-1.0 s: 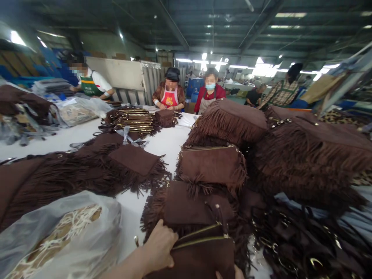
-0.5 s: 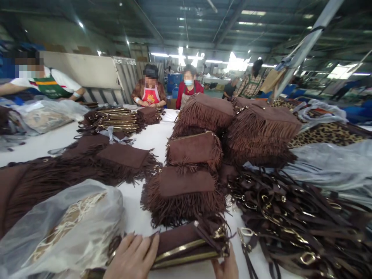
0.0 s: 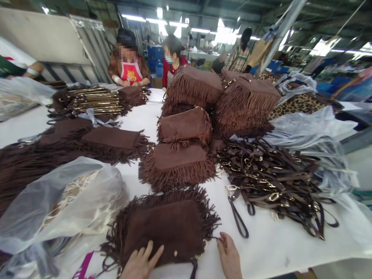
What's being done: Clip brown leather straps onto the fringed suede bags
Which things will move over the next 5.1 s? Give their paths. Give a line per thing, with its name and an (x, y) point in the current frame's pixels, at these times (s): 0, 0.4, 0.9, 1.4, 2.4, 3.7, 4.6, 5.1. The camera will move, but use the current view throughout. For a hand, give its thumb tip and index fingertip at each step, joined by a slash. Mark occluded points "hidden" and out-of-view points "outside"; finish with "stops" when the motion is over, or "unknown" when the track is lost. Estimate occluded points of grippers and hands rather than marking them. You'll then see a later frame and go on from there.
brown fringed suede bag: (163, 229) (162, 231) (166, 234) stops
brown leather strap with gold clasp: (237, 215) (237, 215) (235, 222) (226, 248) outside (232, 264) (221, 216) (218, 218)
left hand: (139, 274)/(162, 248) (167, 266)/(176, 244) (175, 268)/(177, 258) (196, 269)/(196, 254) (208, 267)/(215, 272) (198, 237)/(200, 241) (199, 243)/(202, 245) (201, 252)/(203, 246)
right hand: (220, 239)/(219, 235) (230, 225)/(228, 220) (227, 195)/(225, 194) (215, 232)/(216, 239) (218, 270)/outside (207, 239)/(203, 240) (211, 251)/(204, 245) (229, 213)/(225, 209)

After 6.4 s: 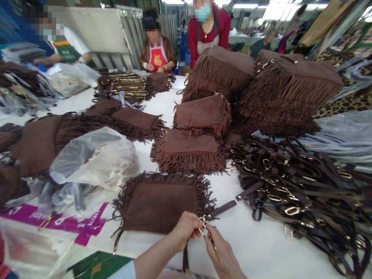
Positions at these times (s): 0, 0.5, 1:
brown leather strap with gold clasp: (210, 239) (219, 253) (208, 251)
left hand: (204, 221)/(202, 230) (193, 247)/(198, 240) (189, 226)/(192, 218)
right hand: (208, 238)/(203, 226) (216, 248)/(212, 244) (206, 250)/(202, 247)

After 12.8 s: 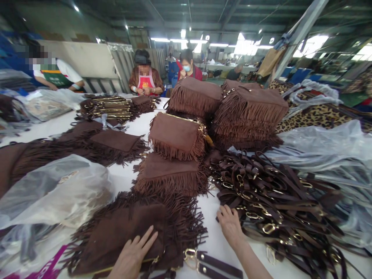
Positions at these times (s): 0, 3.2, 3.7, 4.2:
brown fringed suede bag: (125, 235) (133, 235) stops
left hand: (129, 261)/(156, 234) (163, 270)/(165, 243) (155, 273)/(165, 241) (160, 247)/(163, 245)

